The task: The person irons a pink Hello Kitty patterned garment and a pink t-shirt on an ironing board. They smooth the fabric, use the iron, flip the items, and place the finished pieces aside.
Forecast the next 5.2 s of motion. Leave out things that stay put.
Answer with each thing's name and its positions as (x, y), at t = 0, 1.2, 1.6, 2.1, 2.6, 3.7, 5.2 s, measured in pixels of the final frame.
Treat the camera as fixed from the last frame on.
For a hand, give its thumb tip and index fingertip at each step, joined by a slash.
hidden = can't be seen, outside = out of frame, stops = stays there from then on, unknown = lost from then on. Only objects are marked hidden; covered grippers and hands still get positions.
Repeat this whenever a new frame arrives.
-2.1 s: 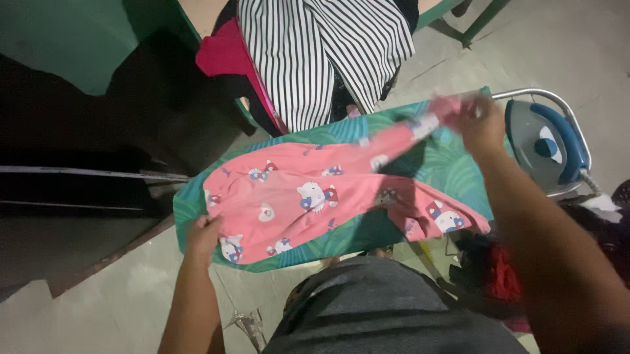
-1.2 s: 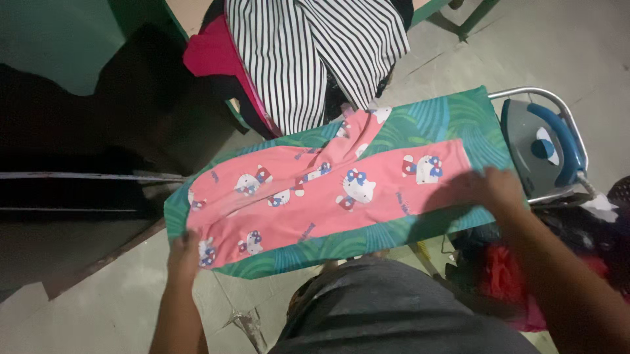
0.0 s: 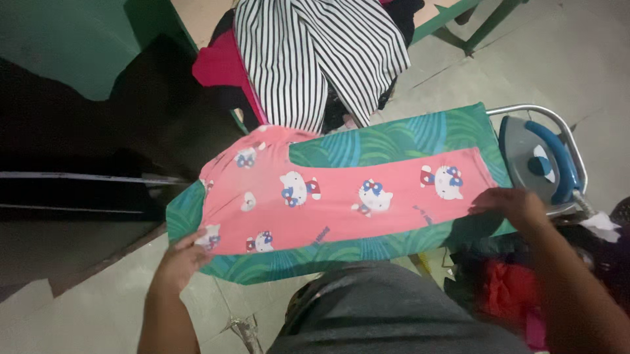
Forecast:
pink Hello Kitty pants: (320, 202) (316, 202) (311, 204) (312, 216) (320, 197) (316, 198) (316, 205)
blue and white iron: (538, 162) (511, 142) (365, 194) (304, 200) (286, 229) (499, 224) (412, 180)
left hand: (202, 248)/(205, 235) (195, 247)/(197, 243) (201, 244)/(206, 250) (194, 245)/(194, 235) (206, 244)/(204, 234) (192, 234)/(193, 227) (210, 241)/(199, 239)
right hand: (488, 198)/(481, 199) (518, 157)/(535, 144) (360, 201)/(370, 181) (297, 213)/(302, 188) (279, 249)/(286, 228) (500, 232)/(493, 216) (419, 186)/(417, 169)

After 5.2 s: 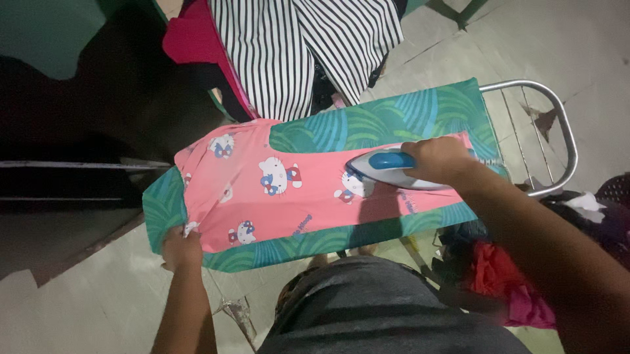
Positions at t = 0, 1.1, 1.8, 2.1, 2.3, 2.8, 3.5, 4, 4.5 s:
pink Hello Kitty pants: (305, 192) (304, 213) (307, 188) (297, 181) (300, 177) (321, 176) (344, 129) (496, 269) outside
blue and white iron: (402, 167) (287, 188) (375, 172) (457, 161) (522, 139) (518, 152) stops
left hand: (197, 231)/(185, 229) (191, 225)/(190, 216) (193, 221)/(195, 223) (186, 216)/(184, 215) (189, 191)/(172, 180) (247, 150)/(248, 127) (272, 100)/(264, 84) (389, 198)/(409, 189) outside
right hand: (409, 172)/(408, 155) (289, 198)/(280, 177) (378, 173)/(383, 160) (461, 160)/(474, 153) (525, 135)/(540, 132) (451, 122)/(486, 92) (351, 36)/(338, 51) outside outside

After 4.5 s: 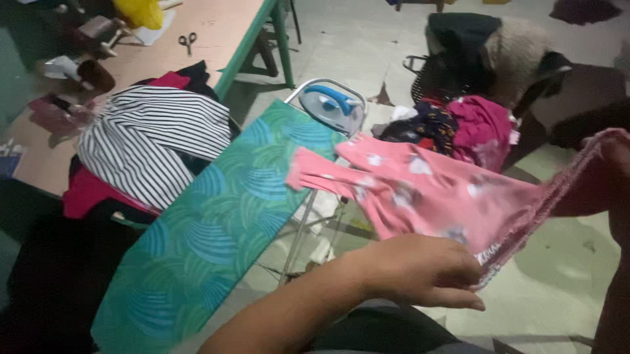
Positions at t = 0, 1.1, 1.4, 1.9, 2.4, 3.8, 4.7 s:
pink Hello Kitty pants: (448, 202) (318, 232) (327, 215) (304, 214) (221, 208) (235, 223) (233, 207)
left hand: (465, 298)/(462, 275) (315, 206)/(318, 197) (326, 197)/(332, 179) (289, 173)/(291, 154) (140, 169)/(149, 159) (123, 293)/(127, 302) (124, 300)/(132, 308)
right hand: (610, 154)/(590, 148) (327, 232)/(316, 194) (318, 245)/(315, 206) (340, 216)/(336, 211) (334, 218)/(329, 208) (319, 128)/(323, 121) (295, 106)/(299, 94)

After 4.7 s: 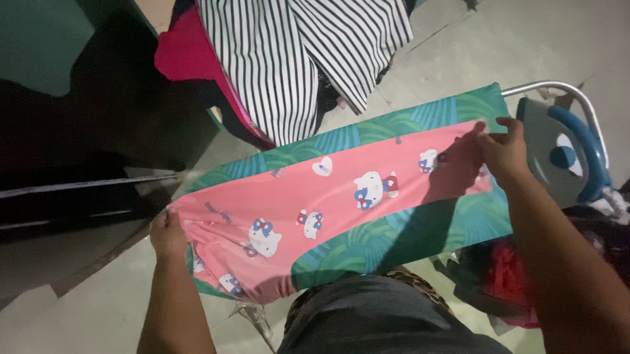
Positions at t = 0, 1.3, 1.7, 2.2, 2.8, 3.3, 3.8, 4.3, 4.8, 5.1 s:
pink Hello Kitty pants: (320, 202) (297, 198) (297, 180) (297, 199) (295, 208) (298, 197) (303, 197) stops
blue and white iron: (561, 154) (359, 198) (280, 218) (440, 175) (299, 190) (369, 176) (549, 157) (557, 149) (542, 175) (542, 175)
left hand: (173, 209)/(177, 215) (177, 217)/(167, 212) (175, 219)/(169, 216) (175, 221)/(175, 216) (179, 219)/(184, 220) (188, 220)/(182, 218) (194, 218)/(176, 220) (213, 223)/(204, 222) (206, 230)/(191, 225) (195, 235)/(182, 233)
right hand: (481, 136)/(501, 120) (347, 217)/(344, 190) (270, 233)/(265, 219) (426, 175)/(442, 156) (287, 200)/(284, 175) (362, 175)/(369, 151) (547, 147)/(567, 146) (551, 130)/(584, 124) (422, 209)/(409, 201) (372, 244)/(364, 237)

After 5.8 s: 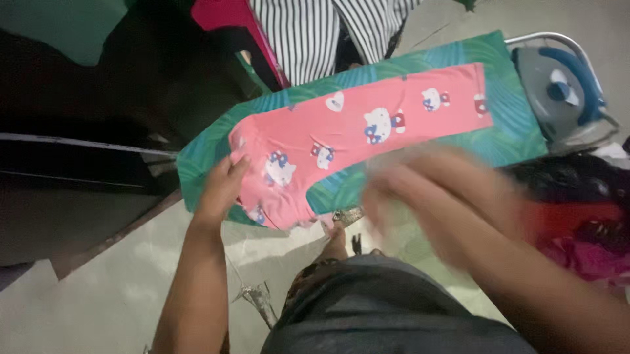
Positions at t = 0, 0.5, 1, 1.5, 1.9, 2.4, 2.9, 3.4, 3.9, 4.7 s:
pink Hello Kitty pants: (330, 138) (366, 122) (347, 61) (313, 133) (314, 148) (321, 123) (334, 106) (314, 153) (335, 96) (317, 151)
left hand: (248, 159)/(245, 167) (346, 157)/(348, 94) (375, 67)/outside (206, 146)/(191, 124) (222, 204)/(219, 209) (188, 63)/(202, 71) (169, 150)/(172, 155) (211, 180)/(208, 179) (160, 159)/(158, 150) (212, 197)/(212, 193)
right hand: (380, 172)/(363, 184) (340, 207)/(340, 187) (365, 191)/(364, 188) (458, 113)/(451, 101) (466, 175)/(478, 175) (516, 73)/(517, 71) (524, 97)/(534, 99) (461, 107)/(456, 89) (549, 71)/(550, 66) (416, 74)/(428, 83)

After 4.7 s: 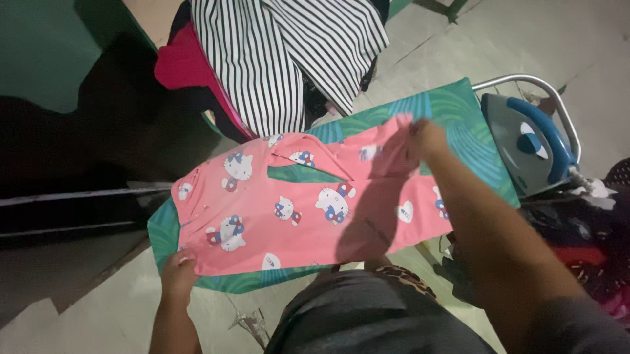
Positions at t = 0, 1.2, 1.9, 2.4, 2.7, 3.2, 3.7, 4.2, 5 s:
pink Hello Kitty pants: (300, 206) (312, 200) (308, 196) (314, 198) (315, 186) (311, 184) (311, 191) stops
blue and white iron: (527, 141) (527, 141) (463, 176) (393, 213) (333, 224) (283, 232) (437, 172) (376, 179) (415, 167)
left hand: (194, 258)/(194, 251) (247, 186)/(237, 180) (200, 247)/(198, 248) (188, 255)/(183, 250) (193, 255)/(188, 249) (196, 249)/(192, 245) (193, 252)/(193, 248) (192, 249)/(188, 242) (193, 246)/(194, 246)
right hand: (402, 124)/(415, 131) (501, 120)/(510, 107) (480, 187)/(489, 170) (395, 225)/(389, 199) (332, 240)/(329, 216) (285, 242)/(277, 226) (442, 178)/(450, 162) (389, 182)/(383, 162) (427, 165)/(426, 153)

